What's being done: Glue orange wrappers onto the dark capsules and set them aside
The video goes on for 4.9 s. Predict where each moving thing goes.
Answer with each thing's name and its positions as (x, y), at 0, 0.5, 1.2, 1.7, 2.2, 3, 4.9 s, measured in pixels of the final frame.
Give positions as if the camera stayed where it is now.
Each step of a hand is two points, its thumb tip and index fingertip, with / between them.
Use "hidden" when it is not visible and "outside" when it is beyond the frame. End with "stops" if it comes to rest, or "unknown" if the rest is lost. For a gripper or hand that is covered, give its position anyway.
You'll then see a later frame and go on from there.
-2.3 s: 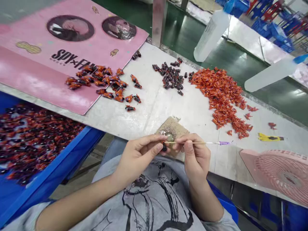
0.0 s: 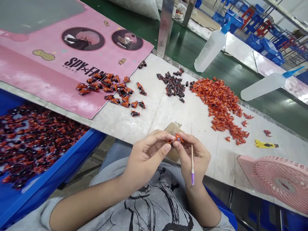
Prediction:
thin wooden glue stick with purple end: (193, 160) (194, 156) (189, 168) (191, 170) (190, 175) (195, 176) hidden
dark capsule: (171, 142) (171, 144) (172, 146) (173, 152) (171, 157) (175, 159) hidden
orange wrapper: (178, 137) (175, 143) (174, 146) (176, 153) (173, 157) (177, 159) hidden
left hand: (176, 145)/(175, 140) (176, 145)/(178, 144) (175, 146)/(175, 143) (173, 150)/(176, 143) (172, 153)/(175, 153) (175, 158)/(176, 155) (129, 68)/(128, 69)
right hand: (171, 141)/(177, 135) (175, 142)/(174, 142) (172, 152)/(172, 146) (171, 157)/(173, 150) (170, 161)/(172, 156) (177, 159)/(175, 159) unknown

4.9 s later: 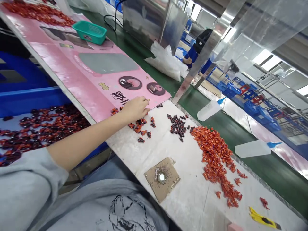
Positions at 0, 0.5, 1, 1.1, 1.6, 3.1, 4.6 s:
thin wooden glue stick with purple end: hidden hidden (200, 217) (185, 200) (179, 190) (184, 204) (203, 187)
dark capsule: hidden hidden (155, 154) (155, 165) (153, 169) (157, 188) (154, 188)
left hand: (149, 108)/(148, 108) (168, 112)/(168, 107) (160, 155)/(159, 152) (159, 166)/(158, 162) (156, 171)/(157, 165) (159, 187)/(159, 181) (156, 192)/(158, 183)

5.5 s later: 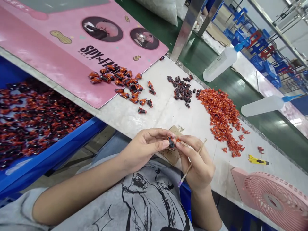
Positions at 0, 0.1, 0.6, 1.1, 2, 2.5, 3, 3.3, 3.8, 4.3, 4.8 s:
thin wooden glue stick with purple end: (191, 165) (193, 168) (195, 179) (187, 178) (146, 158) outside (199, 186) (200, 170) (196, 162) (194, 167) (192, 173)
dark capsule: (171, 144) (172, 145) (177, 147) (146, 122) (89, 147) (121, 204) (170, 161) (178, 152) (181, 143) (178, 146) (175, 157)
orange wrapper: (177, 140) (176, 143) hidden hidden hidden (147, 182) (180, 162) (187, 153) (185, 144) (182, 149) (176, 157)
left hand: (176, 143)/(173, 136) (178, 146)/(175, 137) (178, 147)/(177, 141) (148, 128)/(141, 122) unknown
right hand: (180, 147)/(173, 144) (181, 148)/(176, 144) (184, 149)/(187, 146) (181, 154)/(171, 148) (137, 150)/(139, 143) (137, 207)/(147, 209) (176, 168)/(176, 158) (183, 159)/(185, 150) (180, 149)/(186, 141) unknown

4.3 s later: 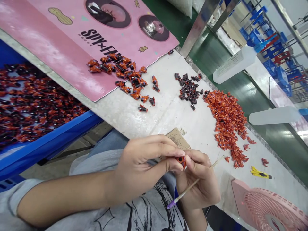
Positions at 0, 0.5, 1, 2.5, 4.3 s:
thin wooden glue stick with purple end: (196, 187) (193, 194) (196, 186) (219, 177) (226, 171)
dark capsule: (180, 160) (174, 170) (176, 160) (141, 59) (141, 59)
orange wrapper: (184, 162) (176, 169) (178, 161) (142, 59) (142, 59)
left hand: (182, 159)/(187, 159) (177, 166)/(181, 173) (177, 159)/(176, 167) (140, 96)/(137, 97) (184, 88)/(186, 84)

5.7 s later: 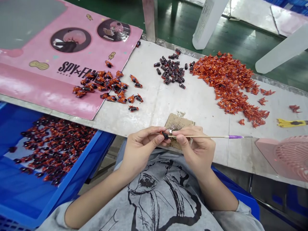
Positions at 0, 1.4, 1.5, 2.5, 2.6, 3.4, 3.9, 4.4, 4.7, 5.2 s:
thin wooden glue stick with purple end: (207, 137) (208, 139) (208, 139) (254, 126) (236, 116) (212, 84) (266, 139) (288, 157) (275, 168) (233, 188)
dark capsule: (165, 135) (170, 142) (170, 142) (163, 133) (163, 132) (106, 158) (231, 131) (278, 134) (231, 127) (203, 143)
orange wrapper: hidden hidden hidden hidden hidden hidden (232, 114) (259, 127) (248, 127) (208, 142)
left hand: (172, 137)/(166, 129) (173, 144)/(171, 136) (173, 144)/(171, 136) (169, 138)/(163, 130) (167, 135)/(162, 129) (91, 158)/(118, 142) (251, 131)/(227, 127) outside/(265, 129) (249, 126)/(227, 120) (216, 143)/(206, 121)
right hand: (175, 132)/(168, 136) (175, 138)/(175, 141) (176, 138)/(175, 141) (247, 103)/(230, 104) (232, 93)/(222, 96) (205, 73)/(211, 69) (232, 118)/(232, 114) (256, 127)/(261, 127) (246, 130)/(246, 122) (190, 149)/(203, 141)

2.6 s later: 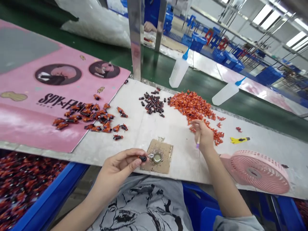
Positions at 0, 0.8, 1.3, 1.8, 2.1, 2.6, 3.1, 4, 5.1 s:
thin wooden glue stick with purple end: (199, 138) (181, 114) (205, 157) (220, 166) (208, 175) (183, 191) (169, 213) outside (166, 220)
dark capsule: (143, 158) (98, 187) (183, 155) (209, 154) (185, 152) (167, 165) (150, 183) (159, 208) (157, 181)
orange wrapper: hidden hidden (187, 142) (206, 148) (195, 150) (170, 164) (154, 183) (162, 208) (152, 180)
left hand: (146, 160)/(142, 155) (92, 188)/(106, 173) (189, 155)/(183, 152) (217, 153)/(206, 150) (192, 151)/(185, 146) (174, 164)/(168, 151) (155, 173)/(156, 185) (157, 217)/(157, 204) (150, 182)/(152, 181)
right hand: (194, 122)/(189, 123) (176, 106)/(180, 103) (187, 145)/(188, 142) (204, 148)/(206, 148) (194, 153)/(193, 147) (161, 170)/(166, 164) (157, 180)/(149, 187) outside/(159, 206) (144, 193)/(155, 174)

